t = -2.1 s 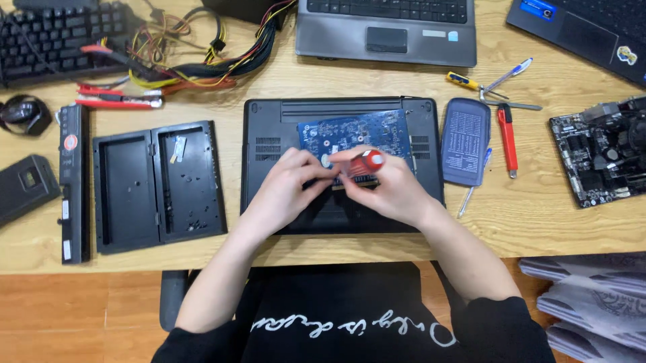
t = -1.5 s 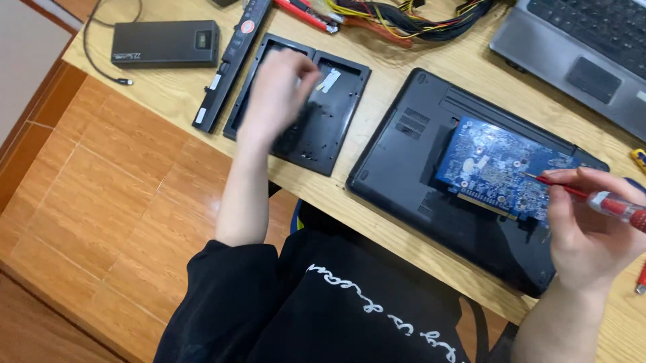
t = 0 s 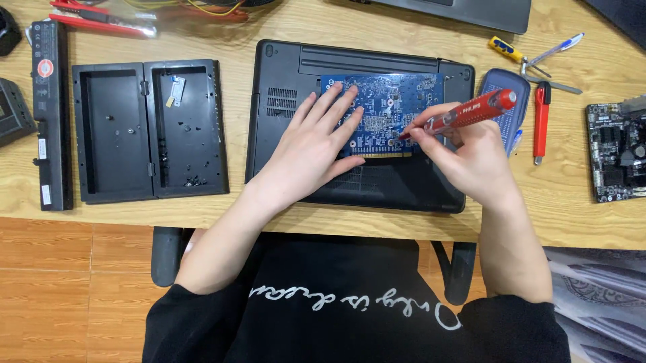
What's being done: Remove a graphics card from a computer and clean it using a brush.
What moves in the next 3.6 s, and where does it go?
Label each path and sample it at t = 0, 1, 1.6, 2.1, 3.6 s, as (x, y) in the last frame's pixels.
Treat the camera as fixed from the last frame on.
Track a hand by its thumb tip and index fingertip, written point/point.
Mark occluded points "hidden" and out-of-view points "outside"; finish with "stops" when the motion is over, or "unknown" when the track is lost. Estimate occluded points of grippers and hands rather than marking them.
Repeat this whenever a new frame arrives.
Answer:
blue graphics card: (380, 114) (380, 96) (381, 92) (380, 97) (380, 102)
red screwdriver: (459, 115) (433, 147) (455, 136) (433, 141) (438, 135)
left hand: (362, 164)/(359, 109) (391, 151)/(390, 141) (401, 153)/(396, 138) (395, 154)/(391, 140) (396, 154)/(402, 137)
right hand: (416, 132)/(418, 123) (401, 154)/(430, 108) (417, 138)/(465, 107) (410, 140)/(444, 112) (409, 139)/(432, 101)

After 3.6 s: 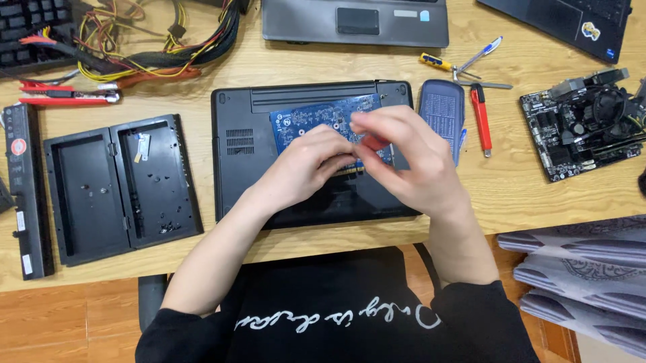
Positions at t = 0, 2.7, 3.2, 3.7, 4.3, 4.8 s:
blue graphics card: (329, 123) (327, 126) (334, 121) (358, 126) (309, 147) (314, 130)
red screwdriver: (371, 143) hidden hidden hidden (431, 139) (431, 139)
left hand: (352, 166)/(354, 150) (303, 169)/(299, 131) (328, 169)/(340, 110) (327, 161)/(350, 102) (281, 194)/(288, 103) (280, 171)/(288, 92)

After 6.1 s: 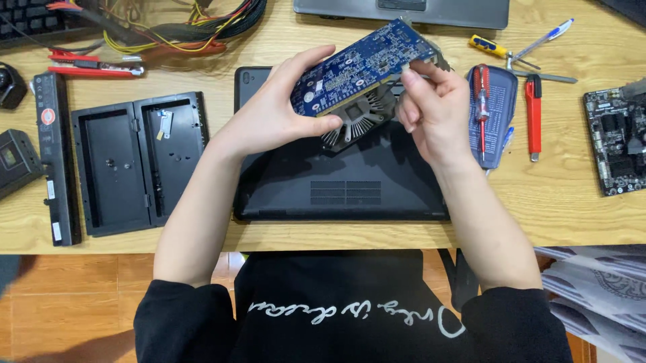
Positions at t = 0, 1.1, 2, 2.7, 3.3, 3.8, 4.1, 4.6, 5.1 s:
blue graphics card: (363, 71) (380, 79) (386, 73) (381, 76) (379, 72) (379, 79) stops
round finned heatsink with fan: (361, 116) (351, 138) (354, 135) (350, 145) (352, 144) (354, 142) hidden hidden hidden
left hand: (338, 127)/(330, 46) (372, 133)/(380, 39) (374, 124)/(384, 42) (376, 133)/(386, 50) (376, 127)/(378, 41) (382, 123)/(377, 50) (381, 128)/(377, 54) stops
right hand: (409, 75)/(404, 72) (407, 88)/(398, 81) (414, 89)/(403, 80) (409, 93)/(399, 85) (409, 93)/(401, 88) (402, 87)/(414, 72) (404, 91)/(413, 83) (406, 94)/(409, 89) (408, 92)/(410, 87)

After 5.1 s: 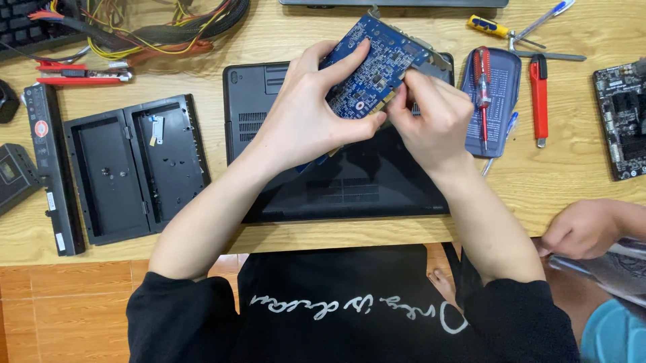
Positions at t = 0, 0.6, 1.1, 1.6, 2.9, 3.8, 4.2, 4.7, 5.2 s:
blue graphics card: (371, 71) (373, 69) (370, 78) (373, 65) (323, 117) (334, 69) (363, 41) (342, 52) (236, 116)
round finned heatsink with fan: hidden hidden (351, 142) (350, 145) hidden (358, 101) stops
left hand: (375, 125)/(360, 44) (373, 129)/(362, 45) (371, 126)/(364, 48) (375, 121)/(360, 37) (318, 177)/(337, 100) (233, 55)/(255, 31) (244, 66)/(270, 42) (284, 104)/(259, 44) (254, 182)/(231, 41)
right hand: (401, 83)/(401, 78) (399, 87)/(401, 82) (403, 90)/(396, 88) (405, 79)/(388, 88) (359, 137)/(359, 126) (419, 98)/(414, 90) (455, 71)/(446, 69) (449, 84)/(450, 93) (360, 129)/(358, 142)

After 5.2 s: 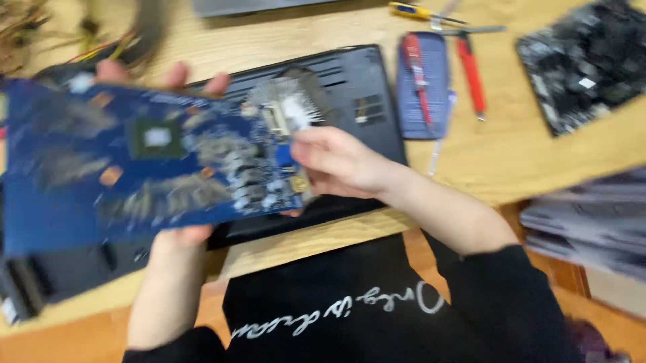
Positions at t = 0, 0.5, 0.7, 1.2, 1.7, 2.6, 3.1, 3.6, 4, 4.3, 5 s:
blue graphics card: (156, 161) (159, 193) (84, 214) outside outside (61, 146) (59, 137) (96, 103) (155, 131) (149, 134) (152, 119)
orange-handled brush: hidden hidden hidden outside outside (295, 20) outside outside (293, 23) outside (412, 48)
left hand: (188, 234)/(133, 79) (124, 259)/(153, 131) (64, 286)/(71, 144) outside outside outside/(58, 83) outside/(39, 81) (4, 107)/(108, 58) (70, 137)/(193, 91) (59, 113)/(188, 93) (67, 111)/(181, 78)
right hand: (299, 148)/(300, 162) (362, 125)/(355, 146) (338, 88)/(342, 104) (98, 112)/(80, 98) (105, 121)/(82, 108) (354, 10)/(352, 10) unknown

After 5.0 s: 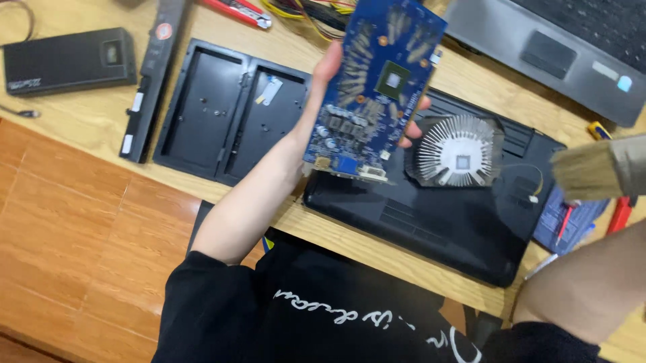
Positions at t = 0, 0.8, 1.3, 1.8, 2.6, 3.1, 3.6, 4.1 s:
blue graphics card: (376, 89) (377, 90) (378, 92) (388, 104) (373, 87) (372, 88) (387, 93) (387, 86)
orange-handled brush: (616, 167) outside (626, 152) (578, 132) (621, 124) outside outside outside
left hand: (332, 43)/(420, 70) (341, 46)/(415, 74) (337, 51)/(416, 74) (328, 57)/(434, 85) (323, 49)/(413, 70) (324, 49)/(414, 65) (352, 41)/(432, 59) (353, 37)/(431, 57)

